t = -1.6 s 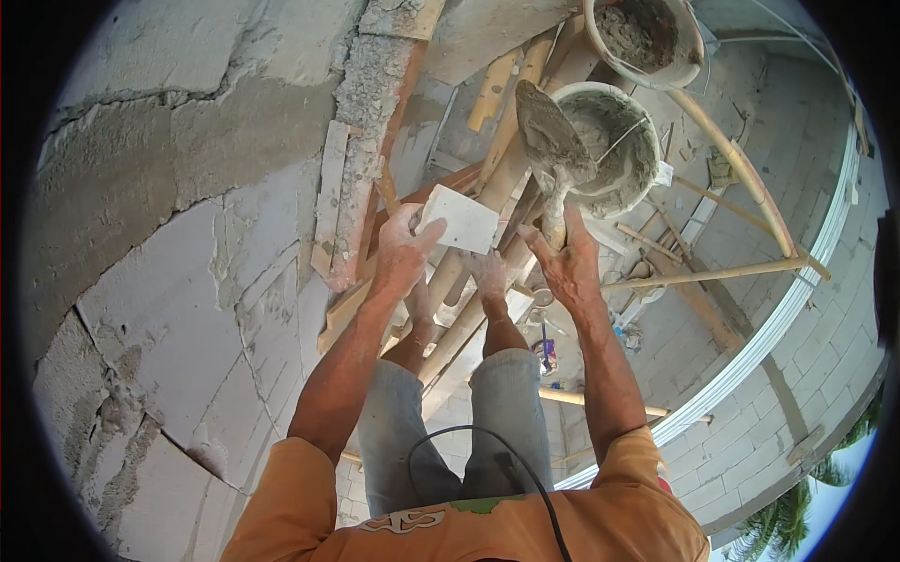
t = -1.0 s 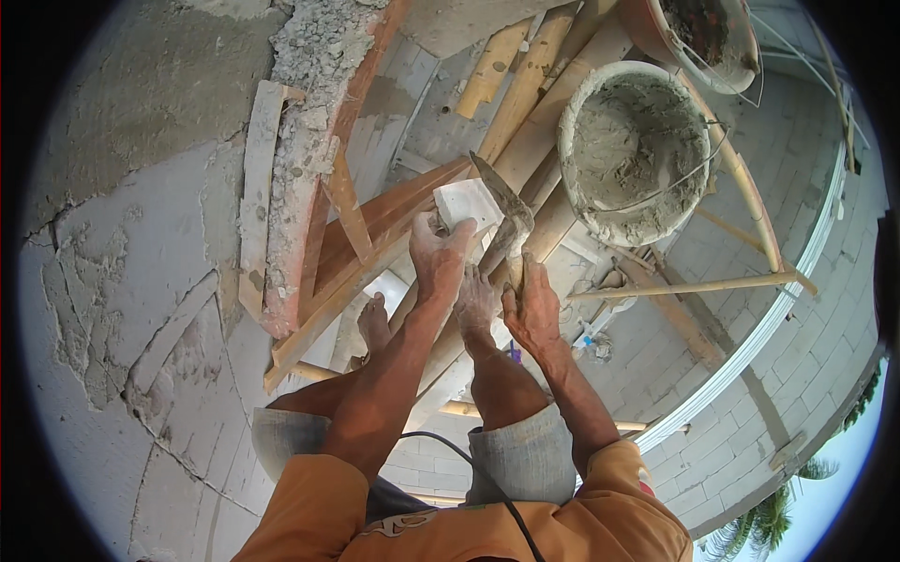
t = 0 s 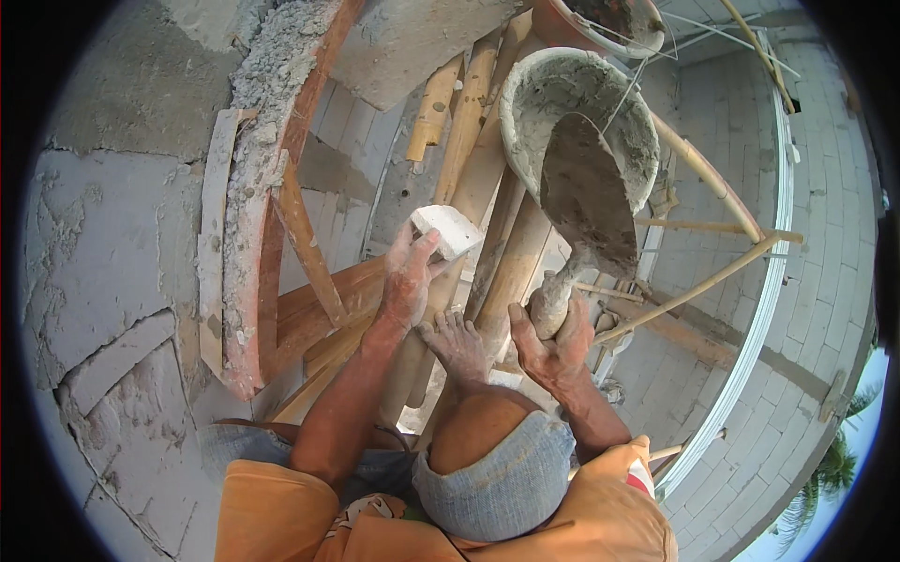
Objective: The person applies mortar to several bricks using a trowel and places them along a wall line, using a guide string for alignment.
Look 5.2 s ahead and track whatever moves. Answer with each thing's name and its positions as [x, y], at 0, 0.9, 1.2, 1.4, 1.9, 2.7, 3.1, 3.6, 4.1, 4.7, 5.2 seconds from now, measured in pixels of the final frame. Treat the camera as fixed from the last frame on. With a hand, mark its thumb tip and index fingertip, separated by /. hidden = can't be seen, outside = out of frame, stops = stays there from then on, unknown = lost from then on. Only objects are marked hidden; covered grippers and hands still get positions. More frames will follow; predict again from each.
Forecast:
small white brick: [447, 232] [455, 231] [453, 235] [455, 229] [454, 238] [461, 240] stops
metal trowel with wooden handle: [582, 218] [509, 219] [469, 230] [614, 256] [472, 243] [477, 242] [475, 236] [488, 230] [477, 219] [537, 256] [477, 237]
left hand: [431, 233]/[438, 214] [444, 230]/[444, 212] [449, 244]/[444, 223] [446, 231]/[442, 210] [453, 235]/[446, 213] [459, 239]/[444, 215] [461, 238]/[444, 213] [461, 232]/[442, 209] [457, 245]/[439, 216] stops
right hand: [508, 311]/[545, 273] [485, 318]/[507, 285] [479, 323]/[492, 298] [502, 307]/[520, 290] [476, 301]/[493, 285] [479, 300]/[497, 286] [482, 306]/[500, 293] [483, 299]/[500, 284] [476, 294]/[495, 281] [489, 296]/[511, 282] [484, 296]/[499, 280]

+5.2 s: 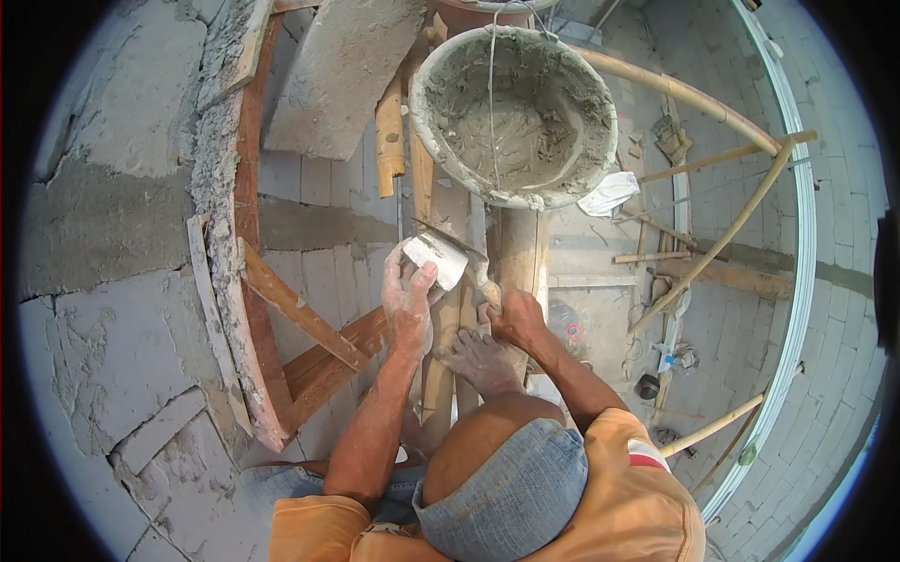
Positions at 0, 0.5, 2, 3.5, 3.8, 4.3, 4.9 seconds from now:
small white brick: [436, 259] [438, 261] [442, 262] [427, 241] [425, 241] [418, 237] [401, 246]
metal trowel with wooden handle: [465, 249] [458, 239] [475, 230] [494, 257] [540, 258] [487, 226] [447, 254]
left hand: [429, 268]/[413, 243] [430, 277]/[410, 251] [435, 283]/[416, 254] [403, 236]/[395, 226] [402, 235]/[396, 226] [395, 217]/[391, 211] [395, 241]/[381, 214]
right hand: [490, 305]/[501, 285] [484, 306]/[497, 287] [496, 317]/[509, 301] [489, 315]/[503, 293] [494, 315]/[504, 286] [498, 306]/[505, 288] [478, 321]/[488, 300]

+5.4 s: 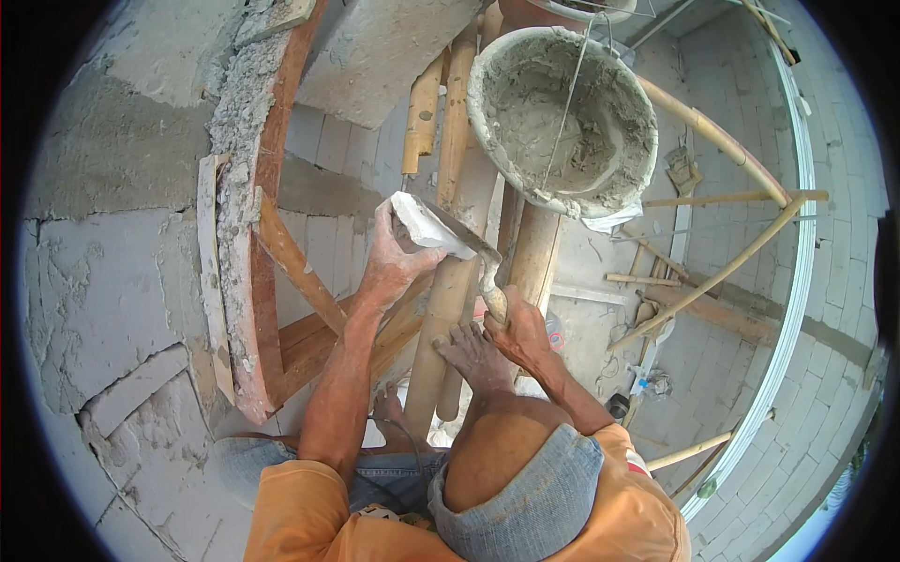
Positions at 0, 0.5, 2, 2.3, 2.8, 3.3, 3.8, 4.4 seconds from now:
small white brick: [427, 228] [427, 222] [439, 243] [440, 244] [442, 242] [437, 244] [426, 237] [424, 234]
metal trowel with wooden handle: [470, 240] [474, 230] [490, 237] [482, 235] [474, 222] [471, 235] [469, 217] [476, 215]
left hand: [440, 254]/[406, 196] [435, 237]/[400, 197] [456, 274]/[409, 226] [459, 270]/[414, 220] [458, 268]/[416, 221] [458, 269]/[417, 221] [442, 265]/[406, 214] [438, 256]/[401, 212]
right hand: [489, 316]/[502, 298] [494, 303]/[510, 284] [485, 309]/[502, 287] [484, 305]/[502, 284] [489, 313]/[505, 295] [491, 295]/[510, 280] [484, 296]/[504, 276] [491, 302]/[505, 287]

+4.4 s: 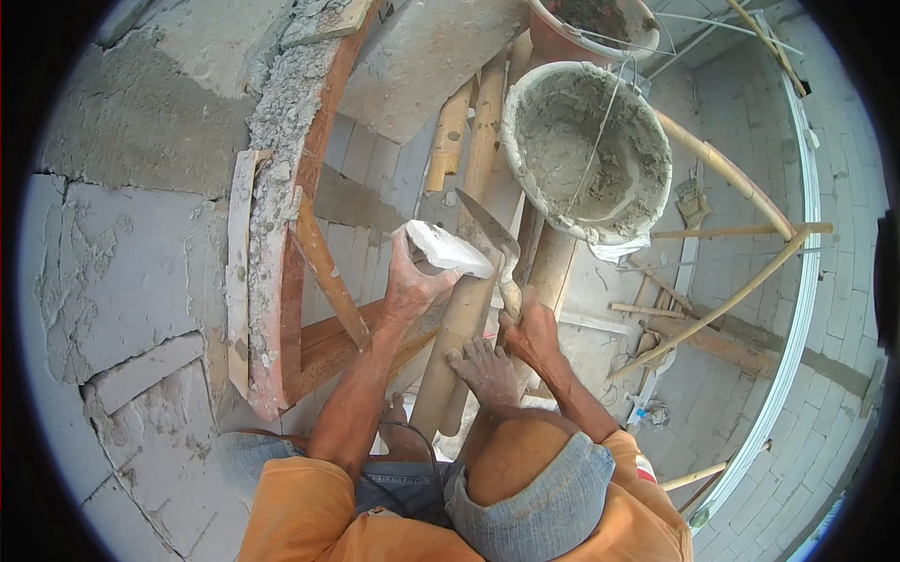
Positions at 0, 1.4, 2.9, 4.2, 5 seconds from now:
small white brick: [447, 250] [420, 228] [428, 217] [452, 232] [418, 207]
metal trowel with wooden handle: [495, 236] [686, 221] [606, 199] [512, 225] [510, 283]
left hand: [459, 272]/[426, 227] [424, 239]/[428, 207] [374, 197]/[431, 176] [399, 187]/[459, 177] [366, 182]/[417, 168]
right hand: [504, 320]/[518, 306] [617, 319]/[644, 295] [649, 214]/[659, 217] [580, 306]/[584, 274] [578, 337]/[578, 302]

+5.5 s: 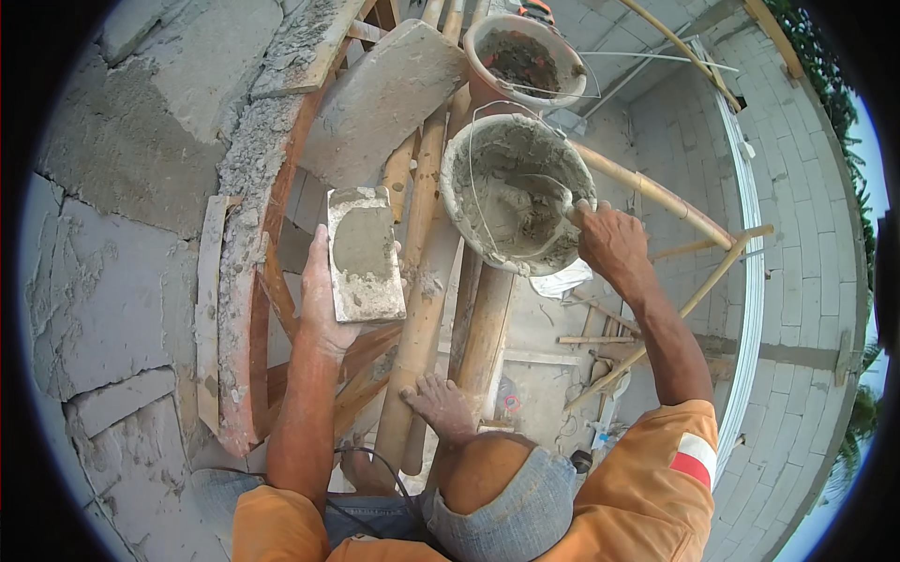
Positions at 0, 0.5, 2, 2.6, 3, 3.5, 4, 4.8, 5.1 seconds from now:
small white brick: [364, 254] [373, 253] [381, 262] [403, 295] [374, 266] [359, 262] [382, 264] [402, 282] [396, 276]
metal trowel with wooden handle: [541, 205] [523, 236] [472, 290] [501, 230] [563, 207] [507, 210] [528, 233] [485, 246] [520, 218]
left hand: [320, 229]/[371, 216] [326, 232]/[376, 220] [339, 231]/[376, 219] [366, 242]/[421, 235] [335, 229]/[400, 229] [320, 232]/[377, 228] [340, 234]/[391, 228] [353, 236]/[408, 229] [351, 232]/[408, 221]
right hand: [590, 229]/[591, 217] [572, 242]/[574, 240] [540, 329]/[532, 302] [573, 266]/[562, 242] [605, 262]/[608, 227] [551, 233]/[545, 216] [587, 247]/[584, 241] [543, 313]/[541, 285] [564, 297]/[575, 257]

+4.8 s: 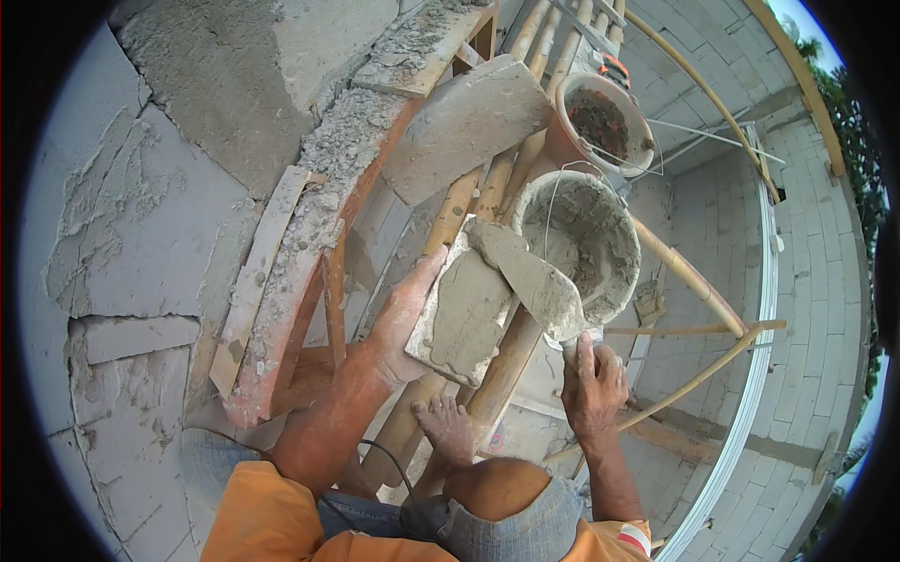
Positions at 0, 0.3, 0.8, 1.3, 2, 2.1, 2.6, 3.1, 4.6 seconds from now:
small white brick: [465, 303] [463, 297] [444, 274] [416, 260] [418, 259] [423, 258] [430, 262] hidden hidden
metal trowel with wooden handle: [539, 288] [577, 271] [496, 335] [603, 273] [569, 284] [566, 282] [618, 248] [812, 175] hidden
left hand: [433, 249]/[482, 256] [433, 245]/[485, 249] [406, 241]/[451, 239] [382, 231]/[428, 226] [386, 229]/[433, 228] [390, 226]/[437, 227] [386, 214]/[455, 224] unknown
right hand: [574, 360]/[582, 335] [597, 350]/[618, 317] [546, 386]/[544, 358] [618, 351]/[634, 313] [604, 304]/[608, 305] [603, 300]/[605, 294] [667, 350]/[656, 333] unknown

